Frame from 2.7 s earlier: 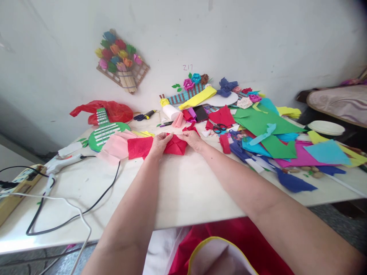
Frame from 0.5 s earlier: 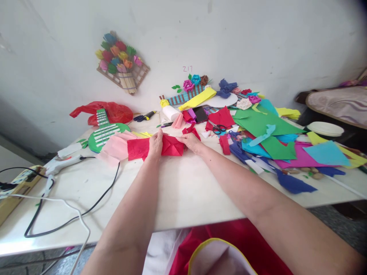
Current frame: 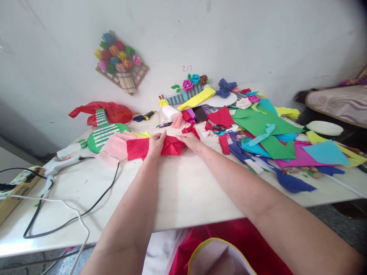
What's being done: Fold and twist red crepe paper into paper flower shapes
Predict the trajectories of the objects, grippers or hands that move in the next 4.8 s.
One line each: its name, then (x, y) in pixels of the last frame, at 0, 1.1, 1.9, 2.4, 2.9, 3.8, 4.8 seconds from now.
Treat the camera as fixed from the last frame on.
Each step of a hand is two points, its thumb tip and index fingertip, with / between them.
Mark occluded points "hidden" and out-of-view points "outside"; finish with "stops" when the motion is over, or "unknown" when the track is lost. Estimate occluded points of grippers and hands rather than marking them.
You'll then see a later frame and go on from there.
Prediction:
left hand: (167, 131)/(164, 139) (168, 132)/(166, 140) (172, 135)/(168, 136) (170, 139)/(167, 136) (168, 140)/(165, 133) (168, 141)/(168, 137) (173, 146)/(175, 141)
right hand: (175, 136)/(178, 142) (176, 137)/(176, 138) (181, 136)/(178, 134) (177, 137)/(177, 139) (182, 140)/(175, 138) (176, 142)/(173, 143) (176, 145)/(174, 141)

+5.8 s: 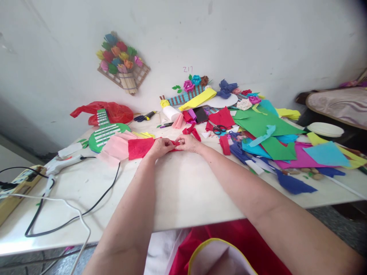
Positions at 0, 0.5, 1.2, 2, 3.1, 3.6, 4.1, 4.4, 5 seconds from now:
red crepe paper piece: (174, 144) (174, 145) (173, 146) (173, 147) (173, 146) (174, 144) (174, 138) stops
left hand: (175, 147)/(172, 148) (173, 147)/(169, 148) (171, 148)/(165, 151) (172, 149)/(167, 146) (172, 148)/(169, 147) (175, 147)/(168, 145) (173, 141)/(168, 136) (174, 141)/(170, 133) (172, 136)/(171, 132)
right hand: (176, 148)/(176, 143) (178, 149)/(179, 146) (179, 148)/(179, 148) (177, 149)/(177, 143) (179, 146)/(178, 146) (177, 145)/(175, 137) (182, 128)/(181, 135) (175, 137)/(178, 141) (177, 136)/(180, 140)

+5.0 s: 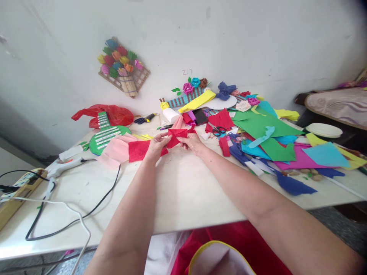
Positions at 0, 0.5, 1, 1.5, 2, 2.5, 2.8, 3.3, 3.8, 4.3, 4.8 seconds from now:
left hand: (172, 138)/(171, 134) (177, 142)/(175, 142) stops

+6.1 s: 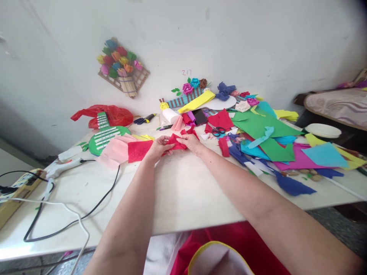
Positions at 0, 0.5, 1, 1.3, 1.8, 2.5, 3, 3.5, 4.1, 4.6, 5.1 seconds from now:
red crepe paper piece: (176, 143) (177, 145) (177, 146) (177, 148) (178, 149) (176, 150) (176, 149) (177, 151) (176, 150) (174, 146) (175, 141)
right hand: (176, 139)/(178, 142) (175, 143)/(176, 143) (176, 144)/(173, 141) (177, 145)/(171, 143) (176, 142)/(172, 145) (175, 146)/(170, 144) (176, 145)/(171, 143) (175, 146)/(170, 143) (175, 145)/(174, 145) (177, 137)/(179, 140) (175, 138)/(179, 141)

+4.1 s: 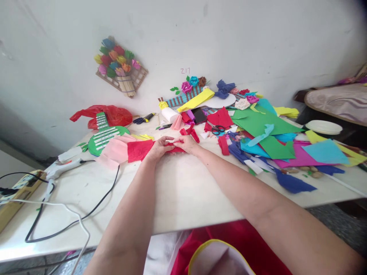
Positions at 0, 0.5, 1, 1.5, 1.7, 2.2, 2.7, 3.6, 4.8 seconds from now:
red crepe paper piece: (176, 149) (174, 145) (174, 141) stops
left hand: (177, 147)/(173, 140) (175, 145)/(174, 142) (174, 141)/(169, 139) (172, 138)/(170, 141) (172, 139)/(171, 142) (172, 138)/(170, 142) (172, 137)/(170, 142) (173, 137)/(168, 140) (175, 142)/(172, 143)
right hand: (174, 144)/(173, 144) (176, 136)/(178, 139) (175, 137)/(179, 140) (175, 139)/(180, 141) (175, 139)/(180, 141) (175, 139)/(179, 142) (175, 140)/(180, 142) (175, 135)/(179, 141) (176, 139)/(178, 139)

